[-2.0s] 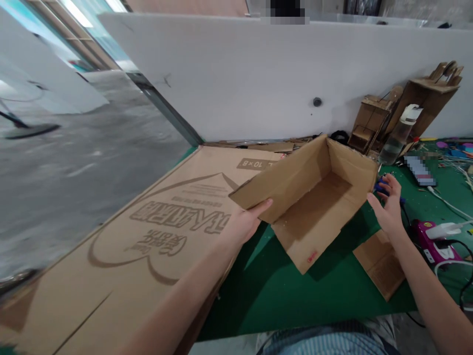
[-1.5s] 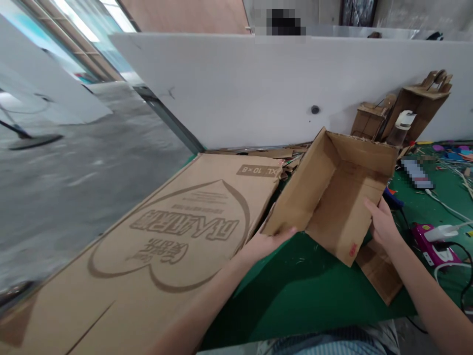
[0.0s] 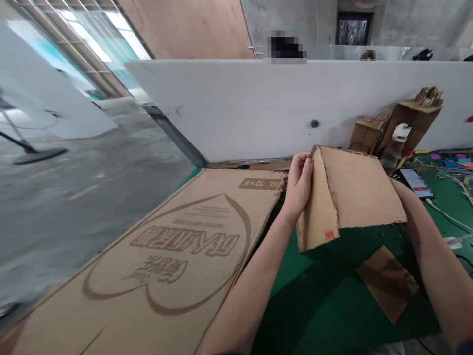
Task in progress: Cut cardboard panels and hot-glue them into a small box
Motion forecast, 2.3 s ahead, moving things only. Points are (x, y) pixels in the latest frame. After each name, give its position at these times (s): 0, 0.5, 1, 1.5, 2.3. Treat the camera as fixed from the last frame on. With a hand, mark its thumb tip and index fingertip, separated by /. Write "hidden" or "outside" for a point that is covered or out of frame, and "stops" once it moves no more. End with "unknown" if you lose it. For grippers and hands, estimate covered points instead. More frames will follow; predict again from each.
partly built cardboard box: (346, 194) (334, 192) stops
left hand: (310, 159)/(315, 160) (296, 155)/(299, 160) (300, 158)/(305, 152) stops

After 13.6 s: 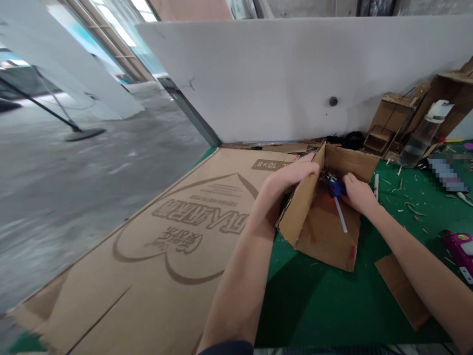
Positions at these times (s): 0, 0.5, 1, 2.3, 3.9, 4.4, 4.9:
blue hot glue gun: (333, 186) (334, 190) (333, 187) (334, 187) (334, 187) (336, 188) (344, 193)

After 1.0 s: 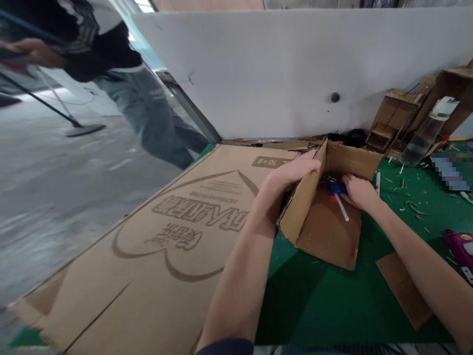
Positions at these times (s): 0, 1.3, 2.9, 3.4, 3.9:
blue hot glue gun: (334, 185) (335, 186) (335, 186) (337, 186) (345, 191)

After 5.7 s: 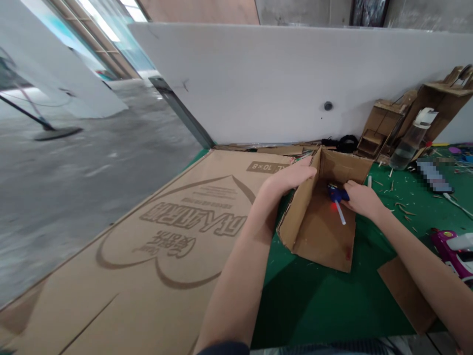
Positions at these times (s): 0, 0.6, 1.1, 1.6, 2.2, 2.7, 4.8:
partly built cardboard box: (321, 209) (323, 210) (321, 205) (319, 201) (319, 202) (319, 201) (306, 160)
blue hot glue gun: (337, 194) (353, 200) (345, 196) (344, 191) (352, 193) (352, 194) (368, 183)
right hand: (344, 200)/(347, 194) (359, 206)/(363, 201) (352, 201)/(351, 194) (348, 198)/(353, 194) (357, 199)/(360, 195) (359, 199)/(361, 194) (369, 190)/(372, 181)

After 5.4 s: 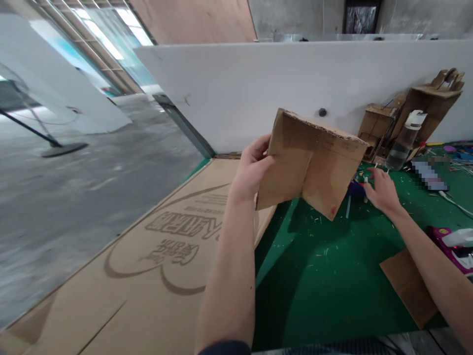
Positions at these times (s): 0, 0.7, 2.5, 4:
partly built cardboard box: (310, 161) (307, 167) (319, 155) (335, 172)
left hand: (281, 158)/(280, 139) (282, 169)/(288, 137) (243, 123)/(287, 122) (302, 148)/(298, 137)
right hand: (365, 183)/(366, 170) (352, 157)/(347, 139) (363, 154)/(367, 127) (361, 143)/(351, 144)

